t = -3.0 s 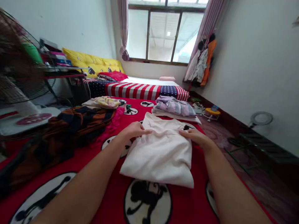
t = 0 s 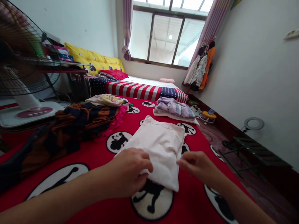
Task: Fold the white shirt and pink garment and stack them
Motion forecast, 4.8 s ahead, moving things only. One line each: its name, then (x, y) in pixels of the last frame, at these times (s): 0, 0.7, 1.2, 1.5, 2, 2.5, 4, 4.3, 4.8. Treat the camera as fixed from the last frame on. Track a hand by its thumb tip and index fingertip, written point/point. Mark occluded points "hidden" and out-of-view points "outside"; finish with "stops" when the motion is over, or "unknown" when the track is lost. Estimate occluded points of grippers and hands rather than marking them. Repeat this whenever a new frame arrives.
left hand: (144, 175)/(150, 179) (175, 192)/(172, 192) (175, 198)/(172, 195) (162, 154)/(162, 140) (162, 155)/(160, 141) unknown
right hand: (178, 160)/(185, 169) (180, 138)/(182, 141) (183, 137)/(185, 139) (185, 134)/(186, 137) (183, 131)/(184, 129) (183, 130)/(182, 132) (147, 129)/(145, 125) (147, 122)/(148, 117) (150, 144)/(152, 127)

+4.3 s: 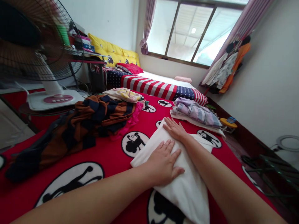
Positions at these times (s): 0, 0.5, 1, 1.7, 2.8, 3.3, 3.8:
white Popeye T-shirt: (178, 157) (178, 157) (177, 158) (179, 157) (177, 148) (174, 146) (176, 146)
right hand: (164, 124)/(165, 118) (171, 154)/(174, 134) (196, 223)/(186, 211) (161, 188)/(160, 170) (214, 147)/(213, 148) (186, 147)/(183, 146) (166, 165)/(165, 159)

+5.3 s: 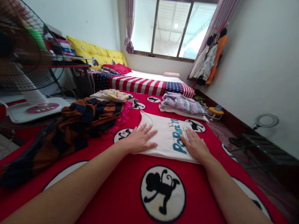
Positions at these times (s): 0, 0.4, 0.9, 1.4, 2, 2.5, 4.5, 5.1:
white Popeye T-shirt: (166, 137) (166, 137) (166, 137) (166, 137) (166, 137) (172, 106) (188, 100) (188, 100)
right hand: (181, 136)/(185, 129) (182, 136)/(187, 130) (177, 138)/(181, 129) (186, 135)/(194, 135) (186, 134)/(187, 125) (183, 79)/(183, 74) (153, 135)/(149, 128) (157, 136)/(152, 133)

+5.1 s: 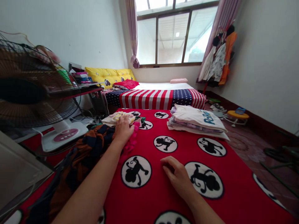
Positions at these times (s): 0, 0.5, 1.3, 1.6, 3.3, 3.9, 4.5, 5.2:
pale pink shirt with yellow print: (117, 119) (123, 117) (164, 162) (161, 161) (177, 158) (177, 155) (176, 154) (174, 154)
left hand: (133, 124)/(130, 115) (124, 115)/(123, 117) (164, 165)/(164, 152) (172, 173)/(171, 174) (144, 134)/(137, 121) (159, 176)/(163, 175) (131, 131)/(132, 128) (161, 151)/(156, 138)
right hand: (166, 166)/(160, 163) (165, 165)/(161, 163) (186, 152)/(183, 150) (176, 160)/(176, 151) (201, 146)/(208, 130) (194, 169)/(192, 173) (195, 147)/(202, 128) (194, 149)/(190, 150)

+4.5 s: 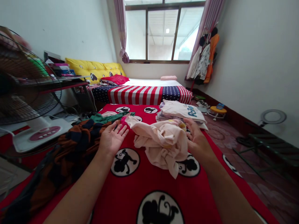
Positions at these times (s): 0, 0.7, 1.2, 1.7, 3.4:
pale pink shirt with yellow print: (161, 142) (160, 142) (159, 145) (160, 148) hidden
left hand: (118, 123)/(119, 121) (147, 141)/(144, 130) (136, 129)/(136, 128) (82, 119)/(84, 120) (109, 119)/(115, 113)
right hand: (177, 134)/(183, 118) (176, 136)/(174, 137) (182, 131)/(181, 133) (235, 127)/(243, 126) unknown

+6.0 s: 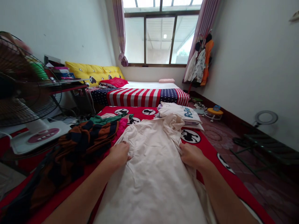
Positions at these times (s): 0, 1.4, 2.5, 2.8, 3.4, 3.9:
pale pink shirt with yellow print: (154, 168) (159, 186) (160, 181) (160, 183) (162, 170) (161, 173)
left hand: (129, 157)/(127, 150) (159, 170)/(163, 157) (128, 149)/(128, 141) (131, 143)/(128, 142) (136, 123)/(134, 121) (129, 127)/(126, 125)
right hand: (185, 157)/(181, 152) (185, 174)/(180, 160) (188, 145)/(189, 140) (188, 145)/(190, 141) (190, 130)/(191, 131) (185, 141)/(186, 135)

